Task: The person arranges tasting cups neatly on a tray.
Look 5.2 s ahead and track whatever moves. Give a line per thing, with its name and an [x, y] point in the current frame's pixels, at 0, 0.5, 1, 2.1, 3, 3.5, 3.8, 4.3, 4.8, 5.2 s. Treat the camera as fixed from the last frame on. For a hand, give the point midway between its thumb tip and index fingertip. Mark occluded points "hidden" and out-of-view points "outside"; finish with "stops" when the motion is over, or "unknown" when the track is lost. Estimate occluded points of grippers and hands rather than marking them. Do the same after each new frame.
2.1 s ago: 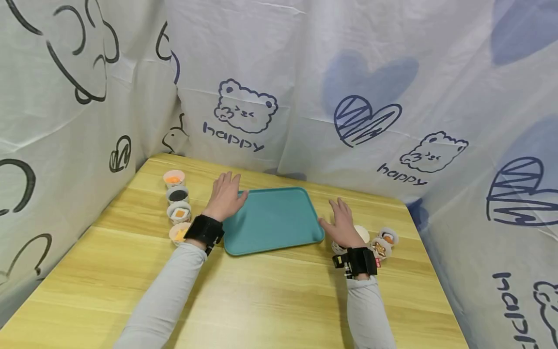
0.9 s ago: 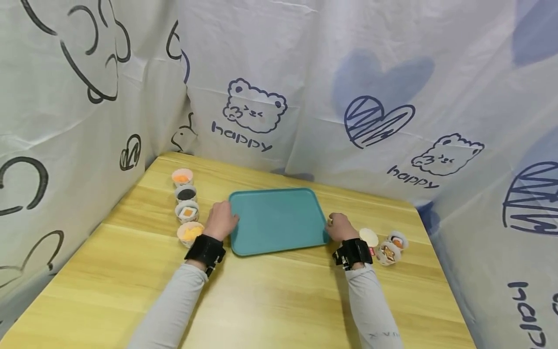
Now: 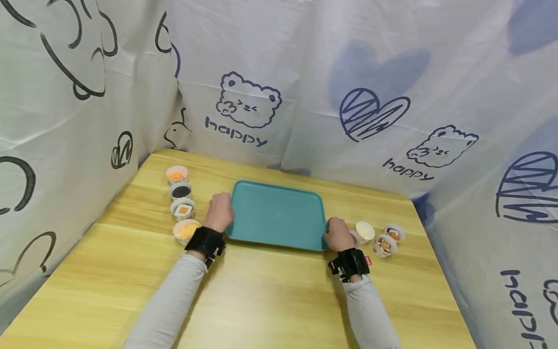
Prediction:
teal tray: [276, 215] [278, 226] stops
cup with brown filling: [354, 238] [354, 238] [354, 238] [345, 246] [313, 219] [288, 205] [275, 201] [258, 198] [250, 197] [252, 198]
right hand: [327, 231] [329, 245] [339, 232] [337, 248] [308, 218] [281, 206] [269, 202] [252, 199] [243, 198] [244, 196]

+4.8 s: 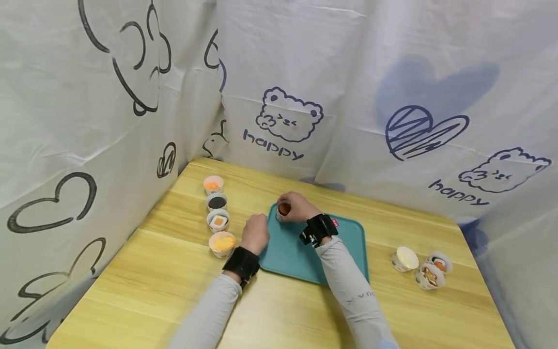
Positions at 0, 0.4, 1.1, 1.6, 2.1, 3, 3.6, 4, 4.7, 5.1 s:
cup with cream filling: [405, 259] [405, 259] [405, 259] [405, 259] [405, 259] [407, 257] [397, 247] [380, 233] [355, 223] [343, 218]
right hand: [277, 211] [278, 209] [331, 211] [372, 226] [394, 241] [396, 256] [388, 244] [370, 231] [347, 222] [335, 218]

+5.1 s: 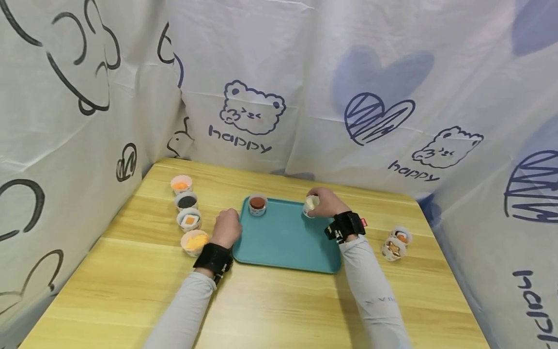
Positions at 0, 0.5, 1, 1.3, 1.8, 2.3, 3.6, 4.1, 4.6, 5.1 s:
cup with cream filling: [311, 206] [292, 202] [278, 203] stops
cup with star cookie: [391, 248] [391, 248] [391, 248] [391, 248] [391, 248] [391, 248] [391, 248] [389, 250] [386, 252] [376, 242]
right hand: [305, 206] [285, 202] [272, 205] [269, 205] [272, 201] [301, 203] [375, 236] [382, 243] [378, 248] [368, 238]

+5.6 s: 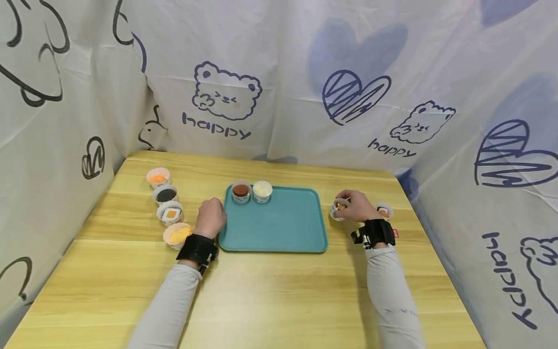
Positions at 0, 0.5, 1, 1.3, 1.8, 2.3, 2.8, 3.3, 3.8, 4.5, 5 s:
cup with star cookie: [340, 209] [321, 200] [302, 194] [289, 194] [281, 192] stops
right hand: [333, 207] [314, 198] [293, 193] [282, 194] [273, 192] [271, 193] [282, 188] [313, 191] [344, 192] [372, 204] [374, 212]

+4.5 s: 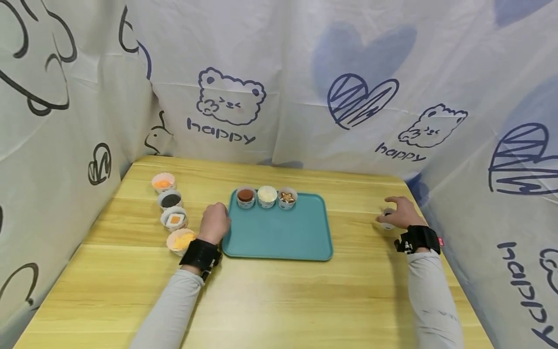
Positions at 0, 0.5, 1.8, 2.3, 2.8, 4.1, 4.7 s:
cup with orange and black sushi: [388, 219] [389, 218] [370, 208] [344, 197] [318, 193] [308, 199] [308, 199]
right hand: [379, 210] [382, 218] [364, 207] [336, 197] [311, 192] [311, 194] [323, 223]

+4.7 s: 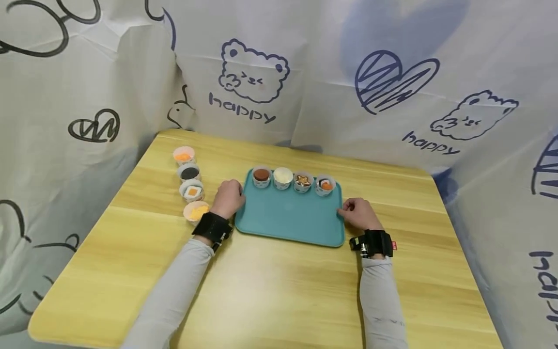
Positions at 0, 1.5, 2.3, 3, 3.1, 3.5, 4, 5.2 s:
pink cup with yellow food: [197, 212] [198, 213] [240, 198] [256, 193] stops
left hand: [236, 196] [201, 209] [241, 198] [258, 193] [259, 193] [261, 193] [261, 185] [195, 188]

